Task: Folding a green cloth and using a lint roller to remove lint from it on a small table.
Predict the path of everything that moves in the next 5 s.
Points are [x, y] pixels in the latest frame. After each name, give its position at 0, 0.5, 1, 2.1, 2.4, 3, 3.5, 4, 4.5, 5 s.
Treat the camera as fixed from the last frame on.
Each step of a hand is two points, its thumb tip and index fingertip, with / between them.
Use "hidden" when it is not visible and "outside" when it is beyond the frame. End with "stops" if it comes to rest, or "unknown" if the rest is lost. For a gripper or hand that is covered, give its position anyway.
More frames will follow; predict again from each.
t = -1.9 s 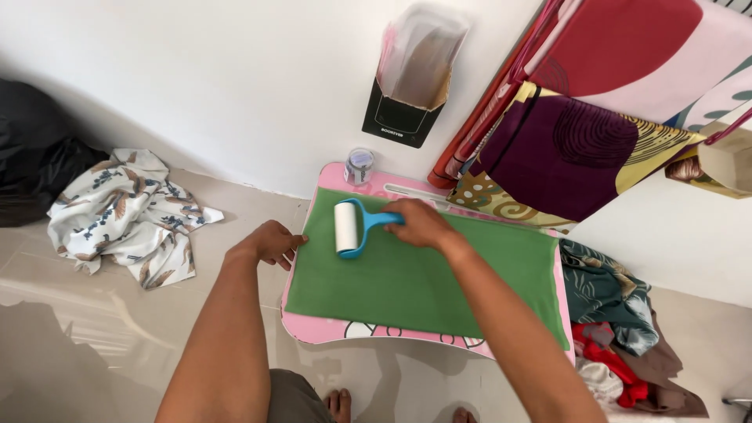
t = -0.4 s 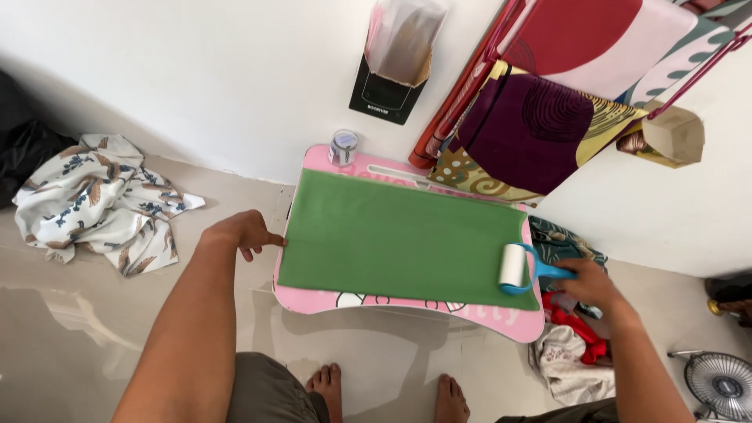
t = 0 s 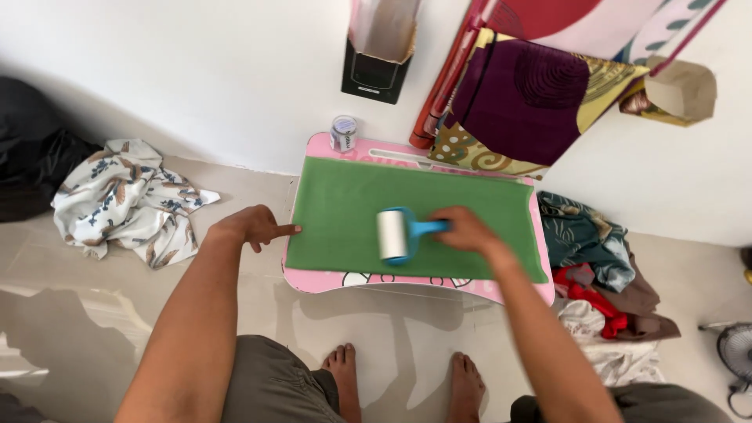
blue lint roller: [411, 231] [448, 244] [527, 261] [475, 248] [460, 187] [417, 234] [404, 247] [343, 174] [311, 207] [322, 253]
left hand: [298, 233]/[274, 239] [291, 250]/[263, 251] [358, 234]/[344, 195] [341, 244]/[335, 214] [342, 238]/[334, 210] [338, 222]/[334, 206] [318, 214]/[315, 200] [290, 195]/[291, 189] [277, 181]/[275, 175] [291, 213]/[276, 201]
right hand: [436, 239]/[429, 223] [476, 251]/[466, 239] [543, 281]/[548, 263] [481, 262]/[485, 245] [458, 211]/[468, 190] [423, 254]/[426, 232] [399, 274]/[408, 248] [330, 201]/[345, 175] [307, 235]/[313, 208] [338, 287]/[334, 258]

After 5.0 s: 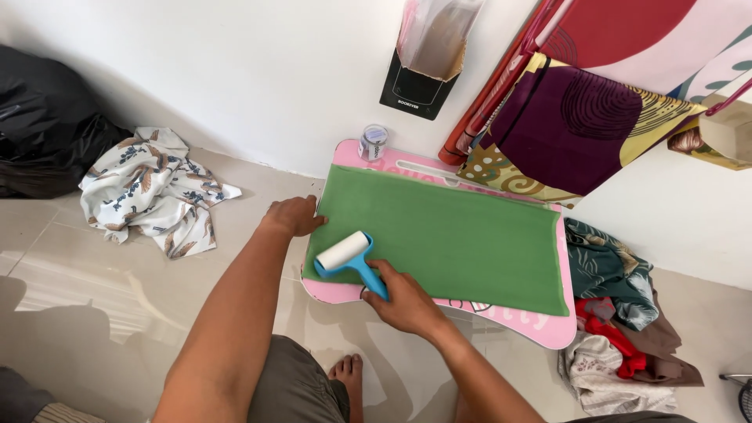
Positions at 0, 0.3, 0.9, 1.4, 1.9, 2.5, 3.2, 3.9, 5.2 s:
green cloth: [439, 241] [439, 241] [439, 241] [439, 241] [450, 246] [442, 243] [510, 250] [478, 252] [483, 250]
blue lint roller: [355, 261] [406, 267] [471, 267] [664, 223] [743, 150] [723, 157] stops
left hand: [324, 216]/[309, 203] [321, 221]/[305, 218] [319, 218]/[306, 212] [335, 228]/[309, 231] [335, 260]/[314, 258] [316, 253]/[296, 247] [463, 245]/[457, 233] [512, 296]/[521, 287] [544, 308]/[561, 301]
right hand: [371, 298]/[368, 267] [429, 285]/[419, 267] [514, 272]/[491, 262] [712, 259]/[710, 232] [749, 186]/outside outside [493, 196]/[451, 213] [492, 261]/[492, 230] [520, 221]/[521, 215]

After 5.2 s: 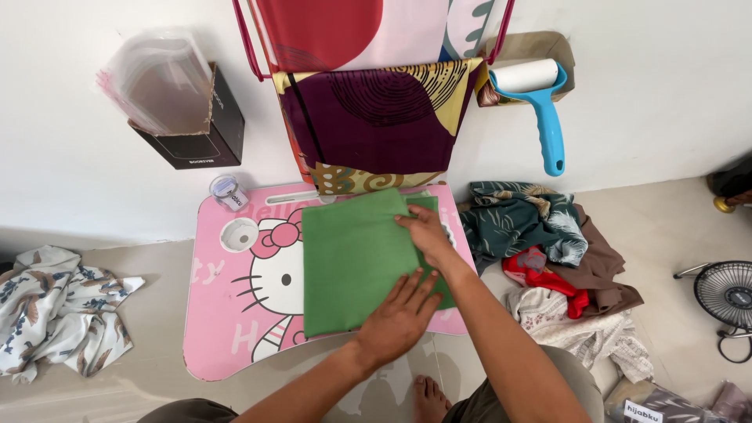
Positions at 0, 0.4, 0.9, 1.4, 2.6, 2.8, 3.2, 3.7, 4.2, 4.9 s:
green cloth: [367, 261] [377, 258] [375, 259] [382, 256] [384, 255] [387, 255] [382, 260] [384, 268] [377, 276] [366, 300]
left hand: [423, 307]/[438, 293] [428, 309]/[450, 292] [434, 308]/[436, 301] [443, 296]/[439, 298] [427, 298]/[432, 288] [379, 279]/[381, 260] [375, 296]/[357, 264] [321, 294]/[328, 264] [330, 329]/[340, 294] [265, 288]/[273, 286]
right hand: [395, 217]/[403, 207] [421, 223]/[423, 219] [422, 232]/[414, 209] [435, 230]/[428, 208] [438, 233]/[431, 213] [433, 233]/[434, 211] [394, 257]/[401, 227] [354, 359]/[331, 310] [374, 350]/[338, 319] [442, 227]/[425, 230]

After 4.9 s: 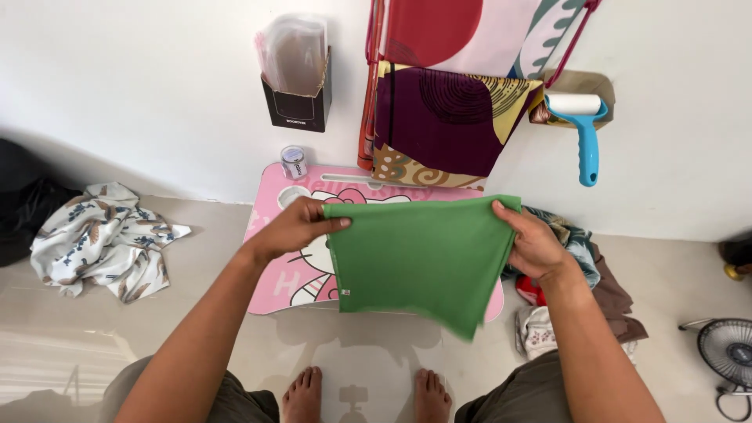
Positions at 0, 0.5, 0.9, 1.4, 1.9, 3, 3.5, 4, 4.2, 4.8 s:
green cloth: [417, 258] [394, 221] [412, 181] [389, 255] [384, 246] stops
blue lint roller: [580, 119] [580, 119] [580, 119] [580, 119] [580, 119] [580, 119] [580, 119] [619, 114] [625, 139] [350, 253]
left hand: [340, 229]/[346, 229] [350, 171]/[348, 177] [349, 170]/[355, 162] [338, 301]/[338, 292] [374, 277]/[364, 243] [366, 282]/[349, 239] unknown
right hand: [494, 208]/[478, 210] [471, 175]/[460, 183] [484, 171]/[472, 167] [459, 296]/[434, 293] [409, 271]/[418, 243] [434, 295]/[444, 255] [604, 167]/[632, 153] [615, 148]/[639, 132] [614, 183]/[644, 166] [359, 274]/[360, 251]

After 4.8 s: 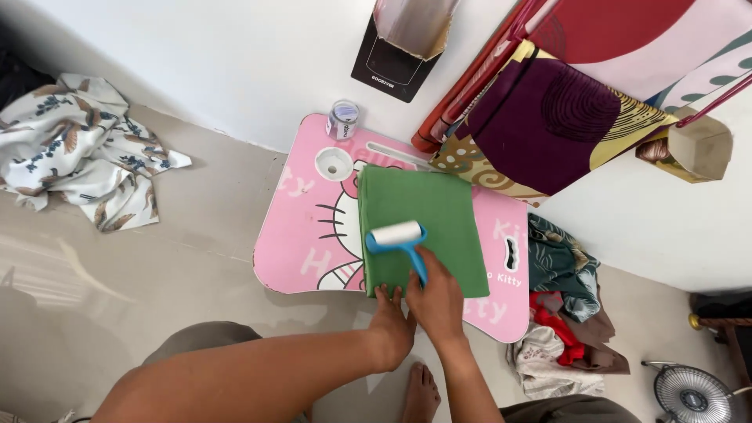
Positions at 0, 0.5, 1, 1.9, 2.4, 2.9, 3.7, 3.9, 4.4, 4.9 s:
blue lint roller: [403, 244] [408, 176] [436, 249] [468, 231] [467, 240] [429, 199] [409, 221] [403, 176] [447, 262] [396, 242]
left hand: [384, 359]/[413, 311] [388, 368]/[405, 314] [382, 339]/[388, 332] [427, 338]/[441, 321] [414, 363]/[440, 308] [412, 375]/[436, 307] [400, 350]/[414, 312] [387, 353]/[417, 304] [368, 383]/[395, 332] [396, 380]/[413, 335]
right hand: [414, 273]/[418, 246] [430, 197]/[421, 167] [467, 260]/[449, 242] [473, 254]/[480, 234] [478, 269]/[483, 247] [436, 222]/[441, 201] [412, 248]/[420, 226] [405, 200]/[410, 181] [474, 284]/[464, 261] [426, 258]/[411, 237]

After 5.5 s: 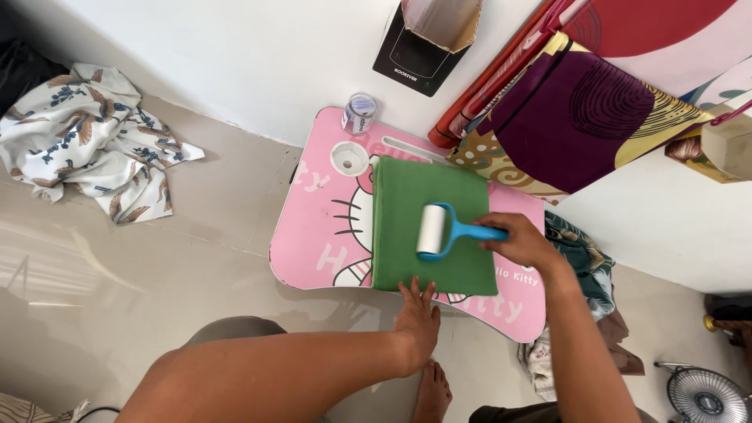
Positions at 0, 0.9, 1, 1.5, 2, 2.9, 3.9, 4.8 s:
blue lint roller: [452, 230] [422, 193] [404, 188] [484, 248] [481, 215] [412, 226] outside outside
left hand: [423, 366]/[438, 308] [398, 349]/[425, 296] [396, 348]/[425, 296] [400, 338]/[427, 285] [403, 326]/[402, 294] [381, 233]/[371, 186] [388, 302]/[433, 251] [382, 284]/[420, 257]
right hand: [481, 246]/[473, 227] [449, 208]/[442, 186] [432, 203]/[425, 185] [491, 278]/[503, 258] [481, 239]/[491, 221] [417, 254]/[422, 229] outside [582, 234]/[622, 204]

